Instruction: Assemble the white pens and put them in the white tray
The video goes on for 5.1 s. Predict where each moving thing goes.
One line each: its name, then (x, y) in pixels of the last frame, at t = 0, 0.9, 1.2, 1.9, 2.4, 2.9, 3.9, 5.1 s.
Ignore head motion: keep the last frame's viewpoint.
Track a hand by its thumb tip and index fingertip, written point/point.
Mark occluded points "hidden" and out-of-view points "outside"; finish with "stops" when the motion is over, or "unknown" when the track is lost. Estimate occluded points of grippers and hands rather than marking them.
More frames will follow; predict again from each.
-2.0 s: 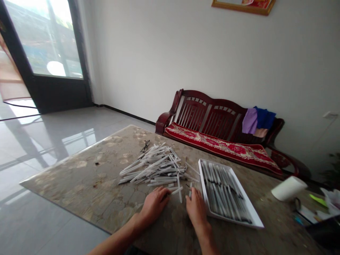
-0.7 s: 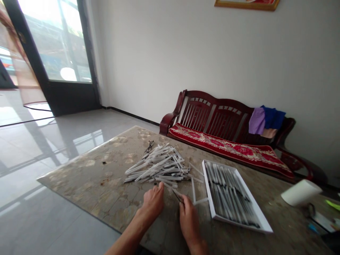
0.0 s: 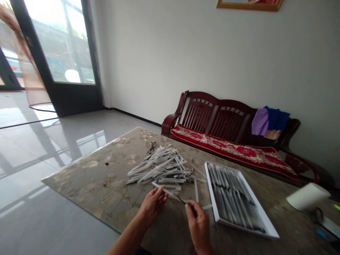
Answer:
white pen barrel: (163, 189) (170, 197) (142, 196) (159, 190) (170, 192) (170, 193) (171, 194) (172, 195)
small pen tip: hidden hidden hidden (180, 194) (184, 197) (183, 200) (182, 198) hidden
left hand: (163, 188)/(163, 188) (174, 200)/(174, 200) (148, 195)/(146, 196) (163, 190)/(161, 191) (175, 191)/(171, 193) (174, 192)/(172, 193) (172, 192)/(171, 193) (175, 193)/(173, 195)
right hand: (187, 204)/(184, 204) (182, 202)/(179, 193) (167, 185)/(162, 183) (180, 194)/(180, 192) (185, 199)/(186, 195) (184, 199)/(183, 198) (183, 196)/(180, 202) (182, 195)/(180, 209)

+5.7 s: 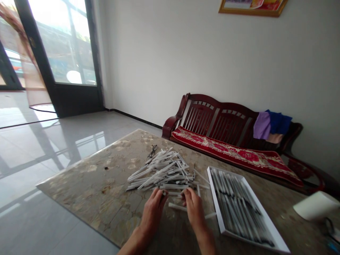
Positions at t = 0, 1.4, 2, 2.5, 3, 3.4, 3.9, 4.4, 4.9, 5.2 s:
white pen barrel: (171, 193) (167, 188) (171, 193) (179, 197) (222, 206) (250, 212) hidden hidden hidden hidden
white pen barrel: (177, 207) (177, 207) (177, 207) (177, 207) (177, 207) (177, 207) (185, 209) (173, 201) (164, 192) (164, 192)
left hand: (168, 196)/(169, 196) (170, 186)/(168, 188) (174, 192)/(173, 192) (182, 201)/(180, 196) (176, 203)/(175, 200) (176, 203)/(176, 202) (177, 210)/(180, 211) (177, 204)/(178, 202) (170, 192)/(170, 197) (170, 192)/(170, 195)
right hand: (184, 189)/(179, 196) (185, 189)/(186, 188) (183, 194)/(184, 194) (191, 196)/(188, 196) unknown

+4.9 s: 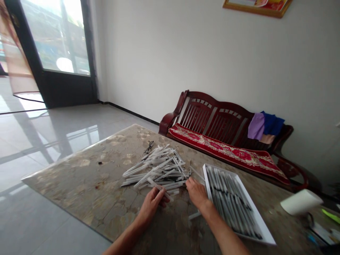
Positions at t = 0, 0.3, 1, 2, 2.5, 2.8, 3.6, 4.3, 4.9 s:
thin pen refill: (178, 184) (180, 183) (175, 193) hidden hidden hidden hidden hidden hidden
small pen tip: hidden hidden hidden (190, 181) (177, 188) (174, 189) (177, 190) hidden hidden
left hand: (166, 188)/(166, 194) (166, 189)/(165, 192) (164, 187)/(161, 188) (162, 187)/(159, 185) (164, 187)/(160, 185) (164, 187)/(161, 186) (165, 190)/(164, 189) (167, 190)/(165, 191) (168, 192)/(166, 193)
right hand: (190, 186)/(186, 186) (193, 185)/(189, 184) (183, 197)/(178, 197) (188, 181)/(190, 176) (178, 189)/(178, 187) (175, 190)/(175, 188) (177, 190)/(174, 195) (178, 191)/(174, 200) (176, 193)/(173, 203)

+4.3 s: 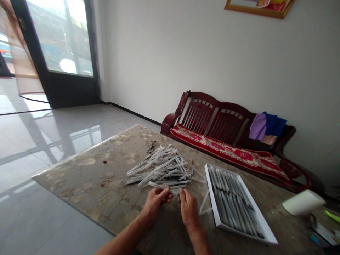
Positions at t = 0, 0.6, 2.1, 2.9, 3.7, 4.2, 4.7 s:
white pen barrel: (164, 188) (165, 189) (254, 219) hidden hidden hidden hidden
white pen barrel: hidden hidden (201, 180) (195, 178) (168, 188) (168, 184) (169, 200)
left hand: (170, 189)/(168, 189) (171, 190)/(170, 191) (178, 198)/(176, 195) (175, 199)/(176, 200) (172, 192)/(173, 196) (170, 191)/(172, 187) (169, 189)/(173, 190)
right hand: (181, 189)/(177, 198) (179, 191)/(177, 201) (254, 224)/(255, 233) (200, 179)/(197, 179) (175, 195)/(168, 190) (180, 177)/(177, 179) (182, 179)/(180, 178)

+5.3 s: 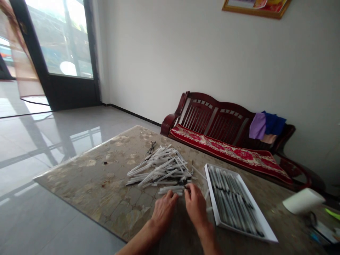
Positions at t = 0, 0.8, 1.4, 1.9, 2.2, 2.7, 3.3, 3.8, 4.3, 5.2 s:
white pen barrel: hidden hidden (177, 195) (177, 196) (177, 198) (181, 210) (172, 200) (157, 188) (158, 188) (162, 189)
thin pen refill: (178, 187) (176, 205) (196, 207) (195, 204) (196, 206) (190, 206) hidden hidden hidden hidden
small pen tip: hidden hidden hidden hidden hidden hidden hidden hidden (177, 186) (177, 193)
left hand: (173, 201)/(177, 201) (165, 201)/(174, 197) (168, 196)/(169, 198) (169, 197)/(169, 198) (168, 197)/(170, 199) (175, 209)/(177, 211) (178, 202)/(177, 205) (162, 186)/(159, 187) (163, 187)/(160, 188) (165, 190)/(163, 189)
right hand: (187, 191)/(184, 189) (181, 214)/(175, 216) (195, 200)/(193, 192) (197, 205)/(190, 200) (198, 206)/(191, 202) (190, 211)/(184, 206) (181, 193)/(175, 191) (178, 186)/(175, 184) (178, 186)/(175, 183) (177, 195)/(178, 193)

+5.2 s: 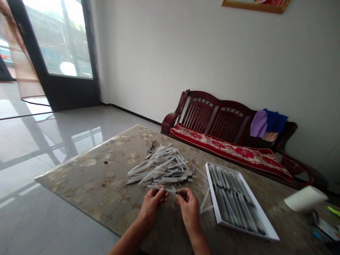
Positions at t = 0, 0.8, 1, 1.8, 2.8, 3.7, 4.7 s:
white pen barrel: (161, 188) (163, 190) (163, 190) (167, 194) (167, 194) (178, 194) (158, 187)
left hand: (166, 189)/(163, 189) (167, 190)/(165, 190) (168, 191)/(166, 190) (170, 192)/(168, 194) (172, 194)/(170, 196) (175, 200)/(173, 202) (159, 185)/(159, 187)
right hand: (177, 194)/(178, 193) (179, 197)/(178, 196) (179, 197)/(178, 196) (181, 195)/(178, 205) (181, 197)/(177, 210) (188, 197)/(185, 210) (179, 191)/(175, 190)

